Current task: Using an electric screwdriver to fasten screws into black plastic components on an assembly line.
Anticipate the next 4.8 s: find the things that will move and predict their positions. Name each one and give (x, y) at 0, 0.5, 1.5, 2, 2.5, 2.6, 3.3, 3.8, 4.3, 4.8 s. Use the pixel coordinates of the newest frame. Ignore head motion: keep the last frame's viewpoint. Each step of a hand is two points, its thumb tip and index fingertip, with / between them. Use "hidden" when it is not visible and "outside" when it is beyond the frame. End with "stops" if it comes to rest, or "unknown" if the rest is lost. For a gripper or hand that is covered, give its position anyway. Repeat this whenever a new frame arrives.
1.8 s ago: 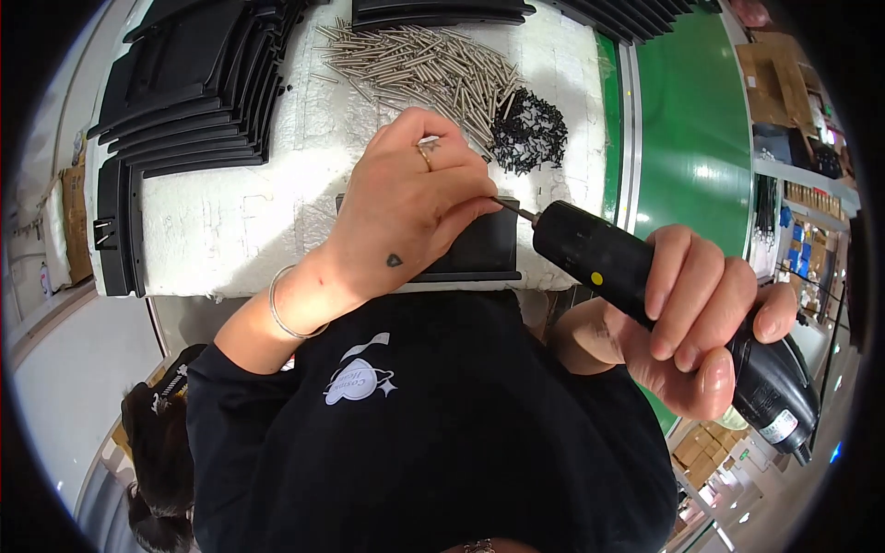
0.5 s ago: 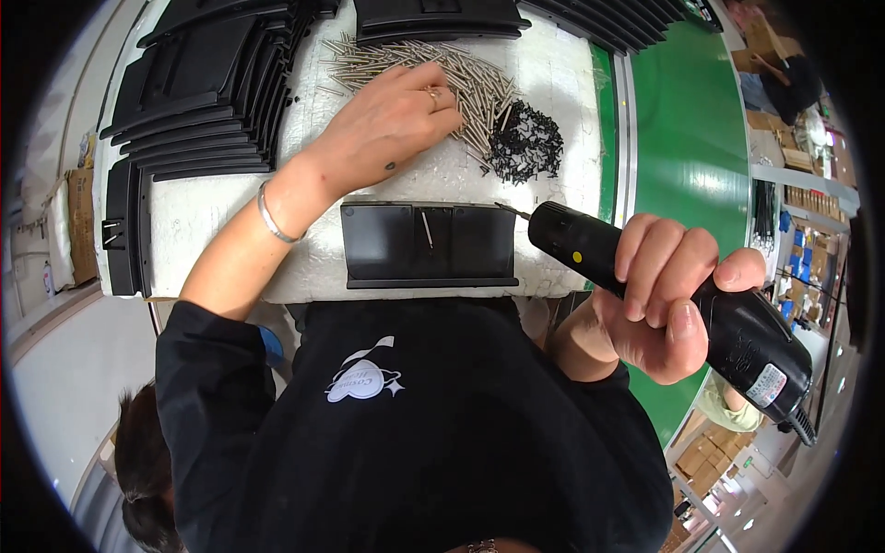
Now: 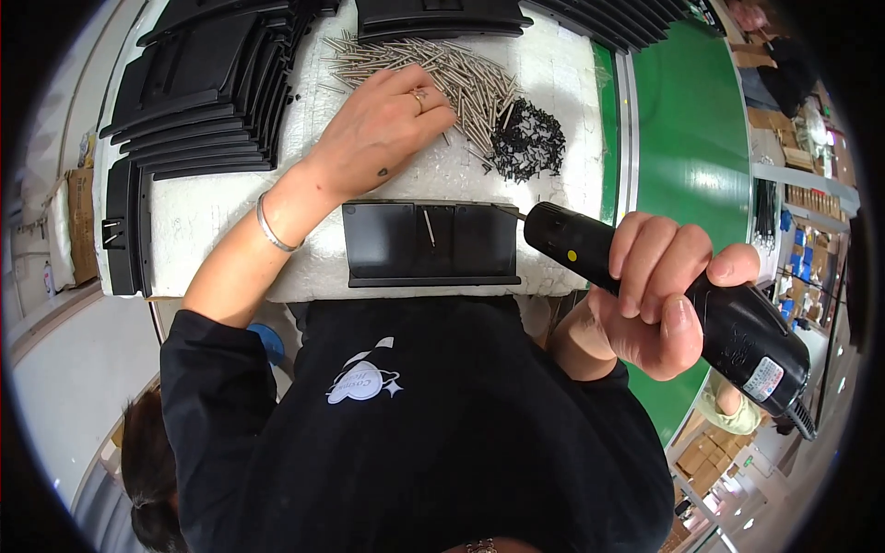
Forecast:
black electric screwdriver: (666, 290) (666, 290) (621, 284) (606, 270) (589, 254) (581, 251) (692, 217) (665, 227) (680, 214) (693, 241)
black plastic panel: (430, 245) (430, 245) (430, 245) (430, 245) (430, 245) (430, 245) (444, 248) (402, 250) (86, 222) (114, 226)
black plastic panel: (127, 228) (127, 228) (127, 228) (127, 228) (127, 228) (127, 228) (127, 228) (127, 228) (127, 228) (98, 235)
left hand: (428, 130)/(439, 121) (421, 135)/(430, 130) (423, 230)/(429, 214) (426, 229)/(428, 215) (432, 235)/(435, 224) (435, 238)/(434, 228) (423, 292)/(457, 208) (360, 302)/(410, 223) (121, 229)/(86, 219) (134, 255)/(102, 216)
right hand: (676, 318)/(729, 265) (672, 307)/(737, 260) (578, 300)/(661, 251) (554, 283)/(630, 227) (514, 262)/(579, 212) (505, 261)/(569, 213) (679, 189)/(706, 161) (666, 208)/(693, 182) (693, 201)/(706, 173) (696, 222)/(713, 193)

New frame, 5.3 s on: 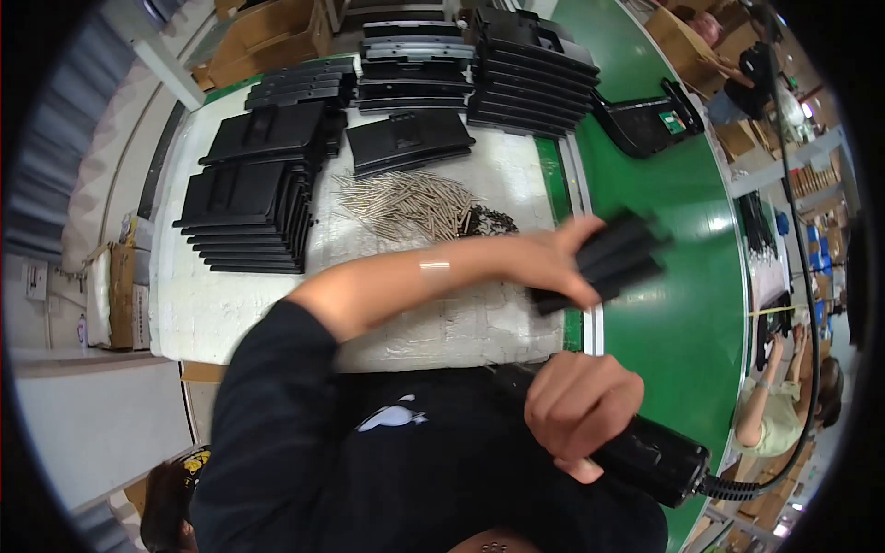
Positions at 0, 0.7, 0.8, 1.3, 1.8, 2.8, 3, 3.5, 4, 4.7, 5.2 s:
black electric screwdriver: (608, 431) (634, 295) (616, 278) (627, 289) (608, 334) (592, 345) (587, 342) (499, 307) (483, 299) (456, 301) (555, 250)
black plastic panel: (608, 260) (656, 373) (656, 373) (656, 373) hidden hidden hidden hidden hidden hidden hidden
black plastic panel: (619, 274) (636, 416) (636, 416) (636, 416) hidden hidden hidden hidden hidden hidden hidden
black plastic panel: (407, 140) (422, 129) (421, 131) (438, 294) (421, 323) stops
left hand: (589, 318)/(597, 236) (425, 147)/(402, 100) (413, 157)/(394, 102) (404, 321)/(409, 247) (473, 312)/(484, 295) (444, 257)/(444, 261) (434, 271)/(436, 266) (400, 307)/(398, 299) (404, 307)/(401, 303) (412, 318)/(409, 312) (414, 322)/(409, 316)
right hand: (596, 474)/(565, 454) (617, 299)/(641, 264) (588, 269)/(611, 237) (609, 276)/(634, 245) (634, 365)/(674, 309) (570, 365)/(630, 320) (569, 361)/(625, 314) (470, 320)/(501, 270) (457, 309)/(488, 262) (392, 307)/(408, 271) (516, 242)/(539, 204)

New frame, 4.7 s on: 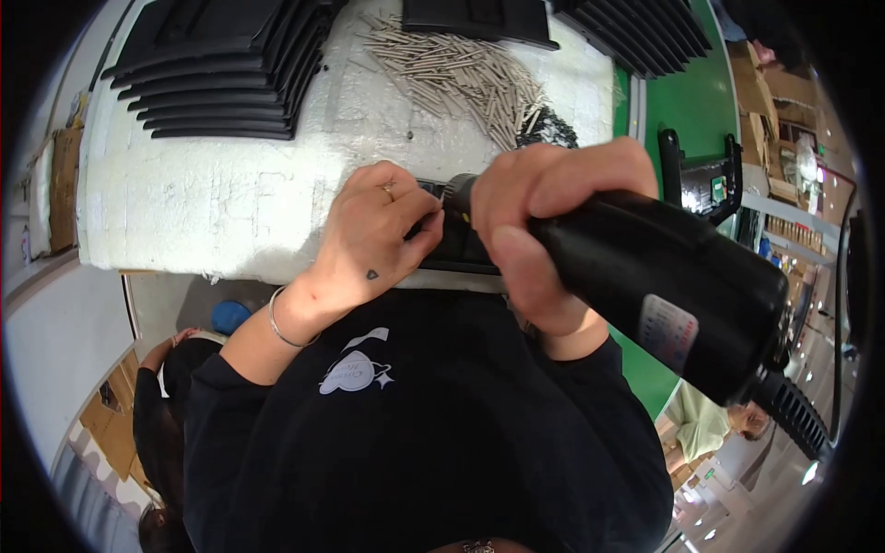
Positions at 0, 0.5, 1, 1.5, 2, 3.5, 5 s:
black electric screwdriver: (608, 263) (670, 213) (696, 284) (693, 326) (693, 300) (639, 270) (690, 246)
left hand: (431, 219)/(431, 213) (434, 226)/(432, 219) (501, 198)/(511, 186) (501, 218)/(516, 205) (482, 140)/(481, 135) (444, 215)/(443, 208) (424, 222)/(450, 186)
right hand: (475, 231)/(540, 188) (630, 183)/(667, 153) (685, 280)/(732, 242) (644, 333)/(712, 301) (671, 291)/(721, 267) (577, 259)/(636, 219) (685, 227)/(722, 192)

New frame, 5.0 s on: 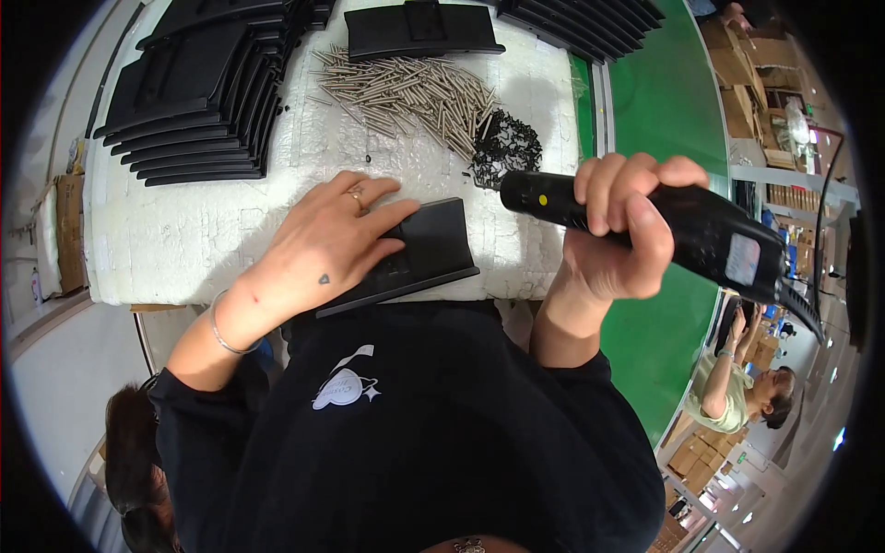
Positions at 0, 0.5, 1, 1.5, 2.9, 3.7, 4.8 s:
black electric screwdriver: (650, 224) (665, 285) (660, 276) (663, 278) (490, 260) (465, 271) (654, 213)
left hand: (392, 239)/(412, 201) (459, 222)/(469, 207) (455, 159)/(459, 148) (443, 157)/(437, 157) (356, 260)/(361, 245) (368, 269)/(372, 253) (455, 189)/(455, 168)
right hand: (641, 203)/(678, 158) (670, 314)/(738, 262) (634, 278)/(684, 233) (640, 278)/(694, 238) (435, 283)/(478, 210) (362, 268)/(373, 208) (681, 216)/(716, 163)

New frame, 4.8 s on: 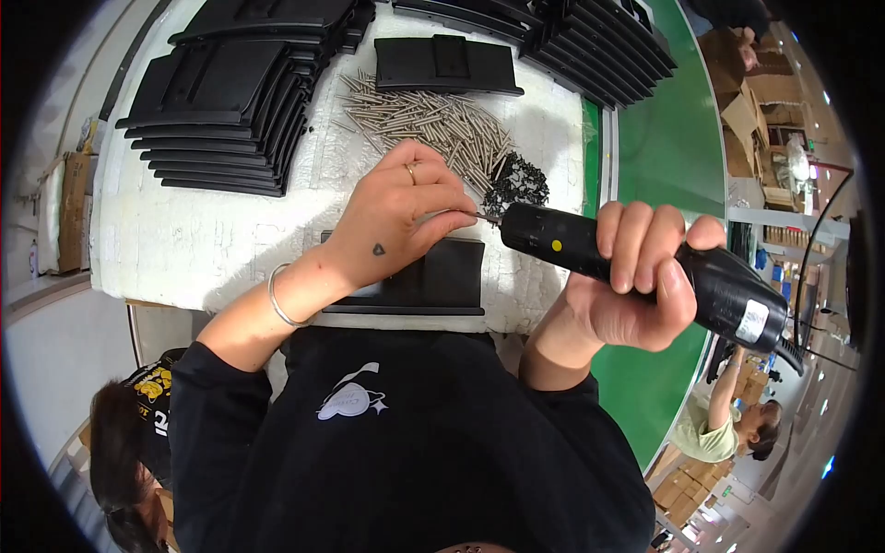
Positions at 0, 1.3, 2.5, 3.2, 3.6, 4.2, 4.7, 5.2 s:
black electric screwdriver: (650, 267) (617, 318) (550, 287) (612, 318) (590, 487) (608, 499) (621, 463) (681, 359)
black plastic panel: (415, 278) (415, 278) (415, 278) (415, 278) (332, 175) (79, 223) (135, 231) (135, 231)
black plastic panel: (447, 64) (447, 64) (447, 64) (447, 64) (447, 64) (447, 64) (447, 64) (487, 49)
small metal spring: hidden (397, 257) hidden hidden (300, 201) hidden hidden hidden
small metal spring: hidden hidden (419, 245) (418, 256) (310, 168) hidden hidden hidden
left hand: (467, 227)/(469, 207) (406, 226)/(425, 214) (407, 261)/(400, 262) (410, 280)/(409, 254) (265, 188)/(373, 167) (98, 239)/(76, 227) (435, 132)/(447, 58) (479, 73)/(475, 16)
right hand: (673, 271)/(710, 225) (593, 333)/(659, 292) (486, 291)/(537, 243) (601, 361)/(654, 298) outside outside outside (687, 389)/(729, 316)

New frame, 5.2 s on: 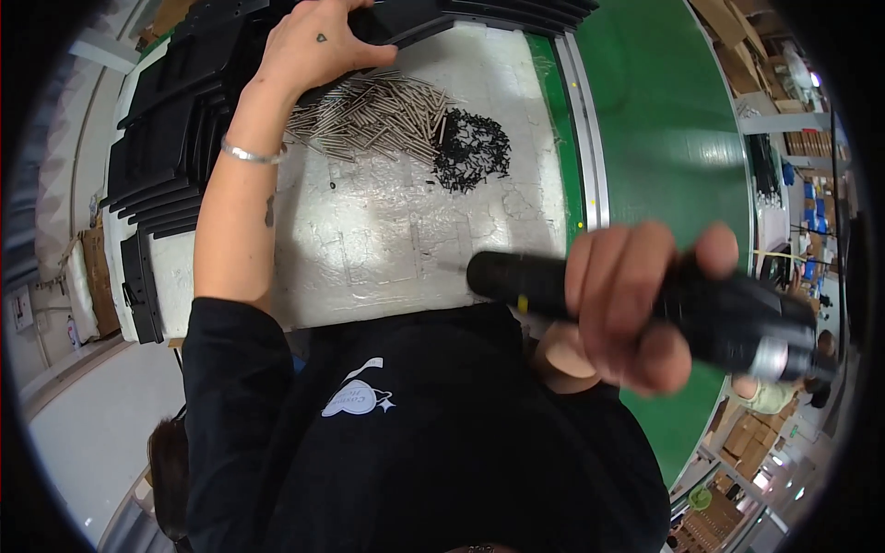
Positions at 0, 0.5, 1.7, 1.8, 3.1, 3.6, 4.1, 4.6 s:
black electric screwdriver: (650, 304) (550, 117) (620, 206) (615, 213) (458, 273) (428, 251) (360, 240) (435, 236)
black plastic panel: (387, 24) (384, 262) (374, 267) stops
left hand: (387, 49)/outside (374, 305)/(387, 235) (451, 197)/(434, 180) (450, 205)/(435, 189) (351, 245)/(343, 237) (355, 247)/(349, 238) (364, 253)/(356, 247) (367, 265)/(358, 260)
right hand: (668, 350)/(718, 222) (499, 101)/(525, 64) (641, 218)/(687, 148) (629, 240)/(690, 168) (423, 306)/(469, 231) (407, 278)/(433, 197) (337, 266)/(348, 195) (320, 263)/(313, 196)

